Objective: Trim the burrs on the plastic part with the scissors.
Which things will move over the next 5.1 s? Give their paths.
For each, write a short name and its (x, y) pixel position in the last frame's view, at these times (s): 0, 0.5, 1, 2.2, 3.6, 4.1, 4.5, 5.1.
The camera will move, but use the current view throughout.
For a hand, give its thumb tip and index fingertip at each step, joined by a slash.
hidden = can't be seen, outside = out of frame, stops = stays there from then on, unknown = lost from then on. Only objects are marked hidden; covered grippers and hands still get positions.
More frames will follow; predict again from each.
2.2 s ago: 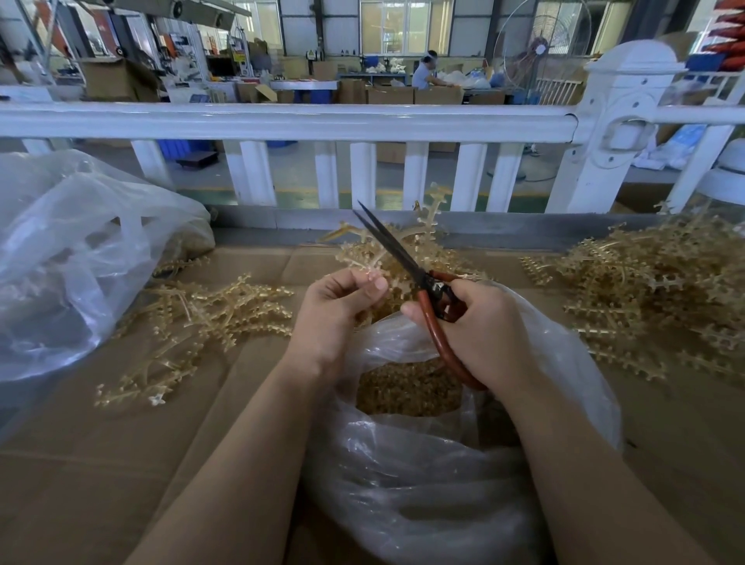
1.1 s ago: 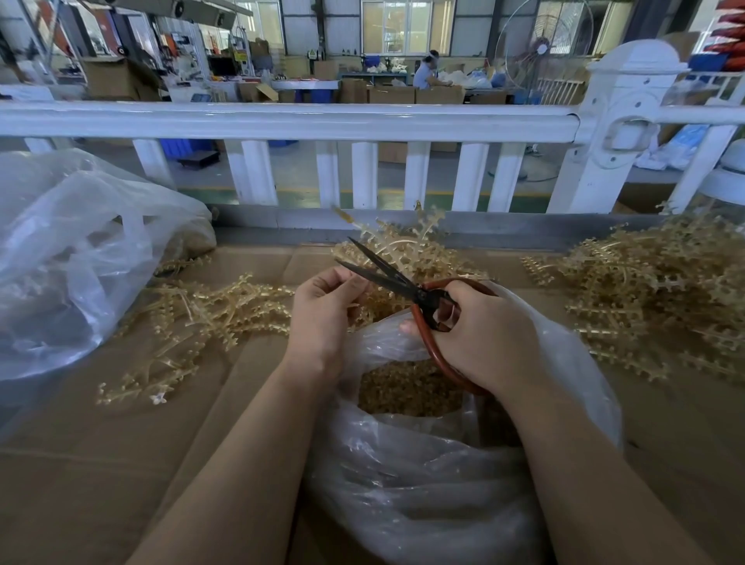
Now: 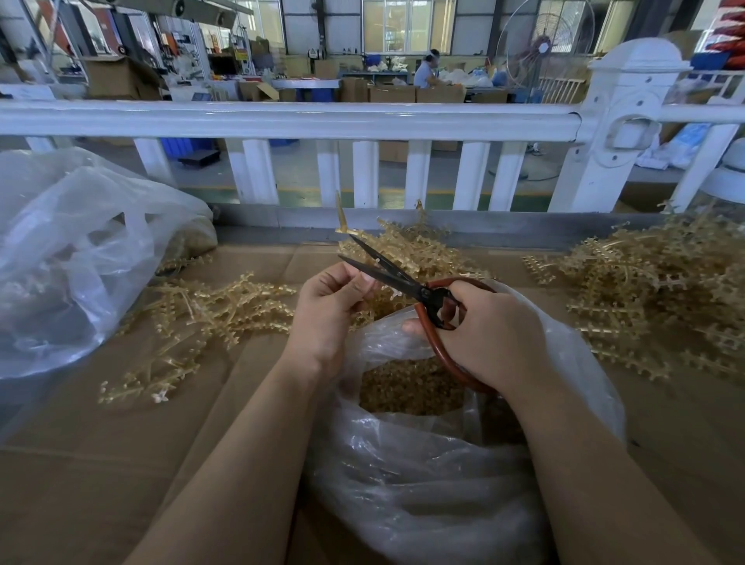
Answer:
gold plastic sprig: (372, 259) (372, 259) (371, 258) (398, 268) (387, 268) (394, 272) stops
left hand: (372, 278)/(381, 286) (372, 276)/(378, 286) (374, 275)/(377, 288) (392, 291)/(394, 301) (368, 278)/(369, 286) (375, 284)/(382, 287) (376, 281)/(385, 285) (380, 278)/(383, 280)

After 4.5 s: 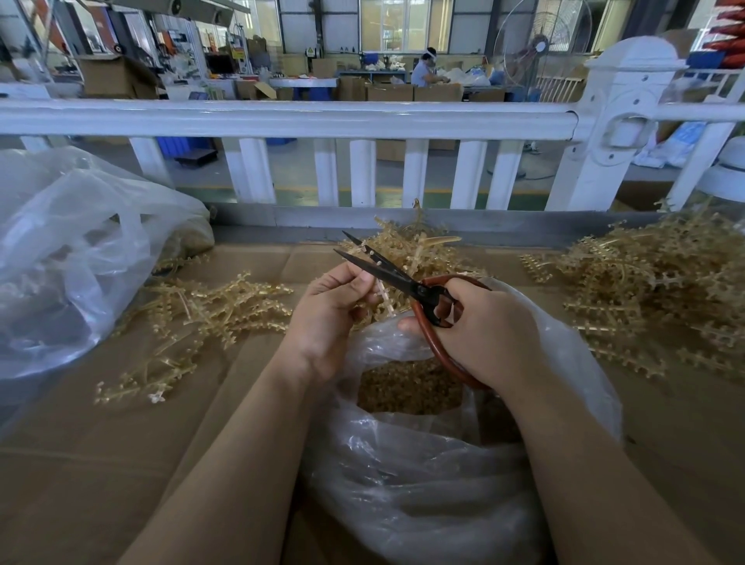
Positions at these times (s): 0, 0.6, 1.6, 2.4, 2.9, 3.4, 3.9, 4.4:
left hand: (373, 278)/(382, 282) (377, 275)/(380, 278) (370, 274)/(370, 283) (377, 278)/(375, 289) (376, 276)/(370, 287) (367, 279)/(366, 266) (360, 274)/(363, 280) (361, 268)/(365, 278)
right hand: (399, 315)/(426, 300) (400, 308)/(426, 303) (401, 314)/(428, 302) (404, 307)/(432, 305) (414, 304)/(432, 308) (398, 316)/(432, 309) (398, 312)/(431, 297) (402, 308)/(430, 304)

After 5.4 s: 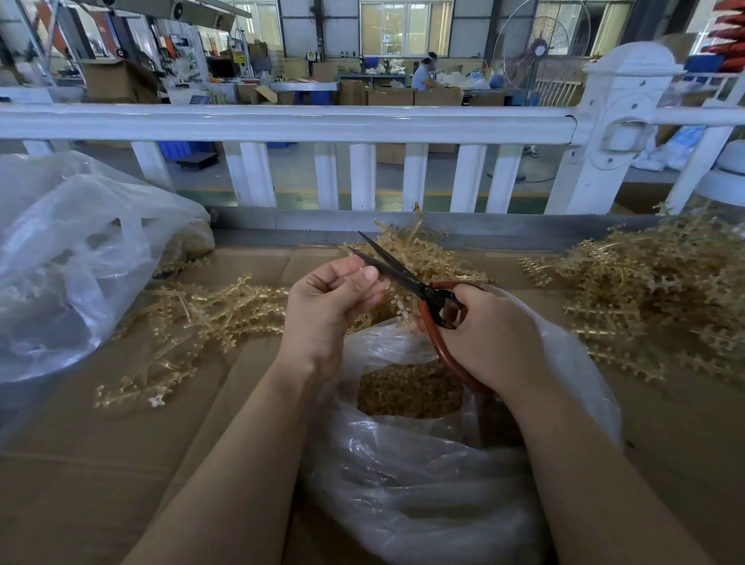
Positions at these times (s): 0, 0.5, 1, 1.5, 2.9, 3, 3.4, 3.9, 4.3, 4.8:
red-handled scissors: (427, 292) (424, 296) (423, 295) (423, 292) (425, 293) (425, 293) (426, 291) (425, 292) (426, 288) (448, 271)
left hand: (371, 274)/(372, 267) (357, 276)/(356, 263) (367, 281)/(367, 273) (367, 277)/(366, 275) (373, 276)/(369, 271) (376, 274)/(368, 270) (380, 277)/(375, 275) (377, 276)/(373, 273) (358, 270)/(354, 263) (349, 266)/(344, 260)
right hand: (411, 308)/(438, 311) (400, 317)/(429, 302) (407, 307)/(433, 304) (407, 309)/(432, 303) (399, 316)/(431, 316) (400, 315)/(429, 311) (412, 307)/(443, 311) (404, 313)/(449, 319) (401, 314)/(437, 318) (426, 290)/(439, 297)

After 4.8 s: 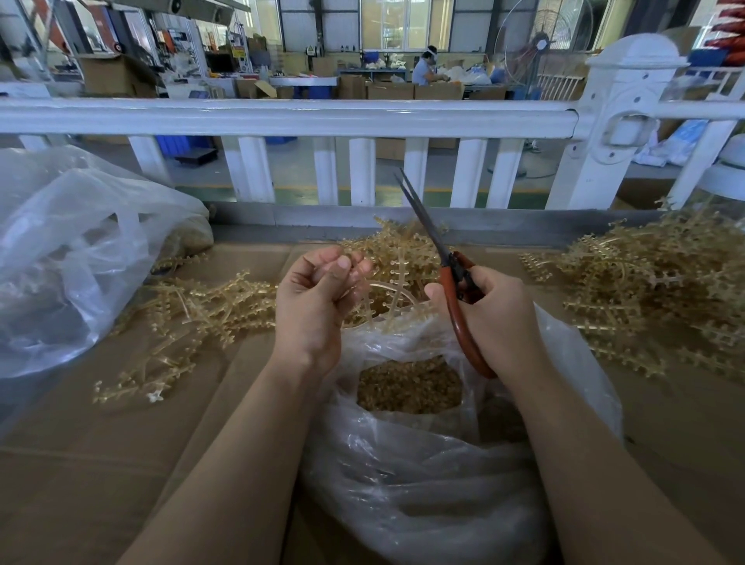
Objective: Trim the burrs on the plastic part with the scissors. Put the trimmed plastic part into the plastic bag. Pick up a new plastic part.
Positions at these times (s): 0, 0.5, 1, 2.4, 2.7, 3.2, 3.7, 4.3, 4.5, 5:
red-handled scissors: (447, 266) (442, 264) (466, 250) (446, 259) (447, 257) (431, 281) (424, 291) stops
gold plastic sprig: hidden hidden (417, 252) (371, 282) (372, 277) (368, 264) (351, 262) (353, 262) (353, 263) (371, 260)
left hand: (347, 261)/(342, 254) (352, 261)/(346, 253) (368, 251)/(373, 257) (423, 312)/(420, 302) (405, 295)/(405, 280) (377, 277)/(373, 255) (376, 277)/(374, 265) (375, 273)/(377, 261) (374, 273)/(376, 262) (380, 282)/(383, 288)
right hand: (424, 285)/(438, 292) (412, 289)/(423, 284) (427, 277)/(437, 294) (411, 288)/(416, 286) (410, 283)/(423, 289) (402, 308)/(432, 305) (398, 318)/(429, 302) stops

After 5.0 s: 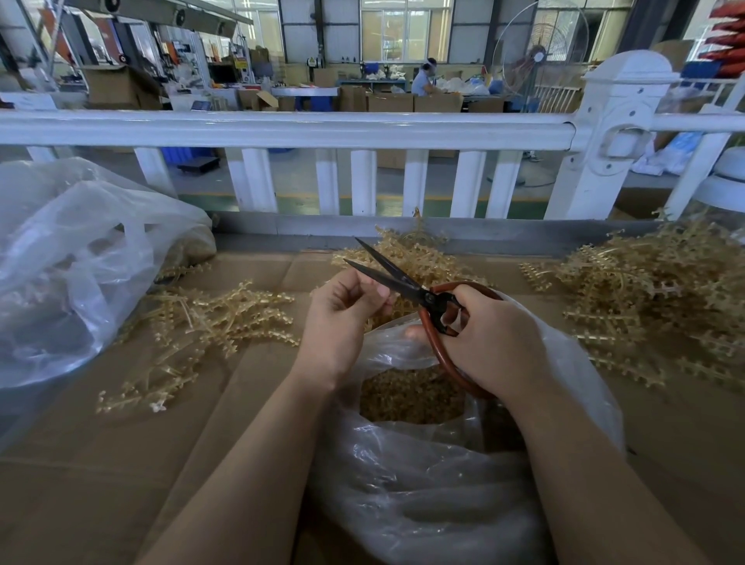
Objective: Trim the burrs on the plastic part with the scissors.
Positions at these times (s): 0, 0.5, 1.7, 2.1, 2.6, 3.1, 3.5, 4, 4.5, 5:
gold plastic sprig: (372, 270) (370, 268) (364, 249) (365, 245) (356, 251) (344, 253) (345, 254) (367, 271) (380, 282) (383, 288)
left hand: (381, 292)/(385, 298) (378, 290)/(384, 292) (362, 272)/(373, 276) (372, 276)/(381, 289) (370, 280)/(385, 288) (367, 277)/(382, 287) (370, 276)/(373, 283) (372, 282)/(376, 281) (375, 283)/(383, 292) (385, 288)/(392, 287)

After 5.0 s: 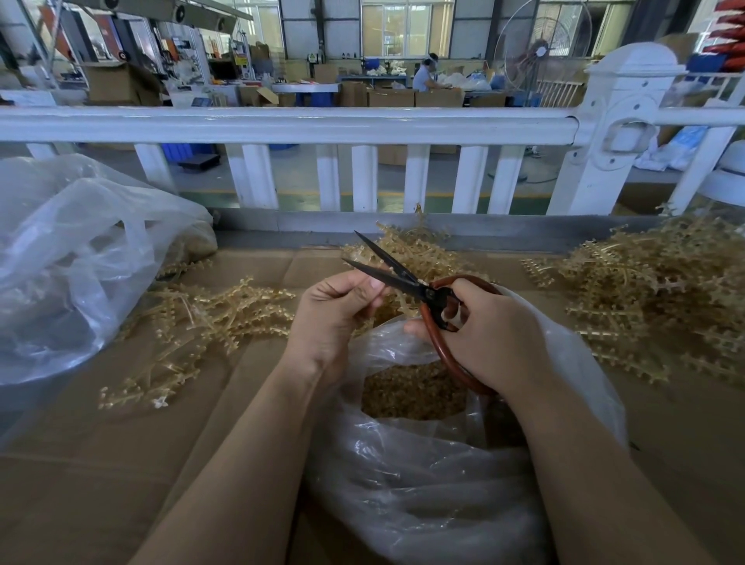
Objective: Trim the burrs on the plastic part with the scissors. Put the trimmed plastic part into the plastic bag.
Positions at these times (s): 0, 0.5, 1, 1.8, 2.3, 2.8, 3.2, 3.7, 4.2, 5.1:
red-handled scissors: (428, 294) (428, 295) (428, 295) (428, 294) (428, 294) (429, 295) (431, 293) (428, 293) (427, 295) (453, 273)
left hand: (386, 285)/(393, 284) (388, 286)/(393, 290) (386, 283)/(386, 288) (388, 286)/(391, 290) (375, 274)/(379, 276) (376, 276)/(380, 275) (382, 283)/(388, 285) (381, 284)/(387, 287) (380, 283)/(392, 273) (352, 263)/(362, 260)
right hand: (402, 319)/(437, 310) (406, 316)/(441, 314) (409, 320)/(440, 316) (404, 315)/(440, 311) (410, 314)/(440, 312) (411, 315)/(444, 315) (419, 308)/(445, 309) (407, 314)/(443, 312) (406, 318)/(443, 318) (426, 293)/(444, 309)

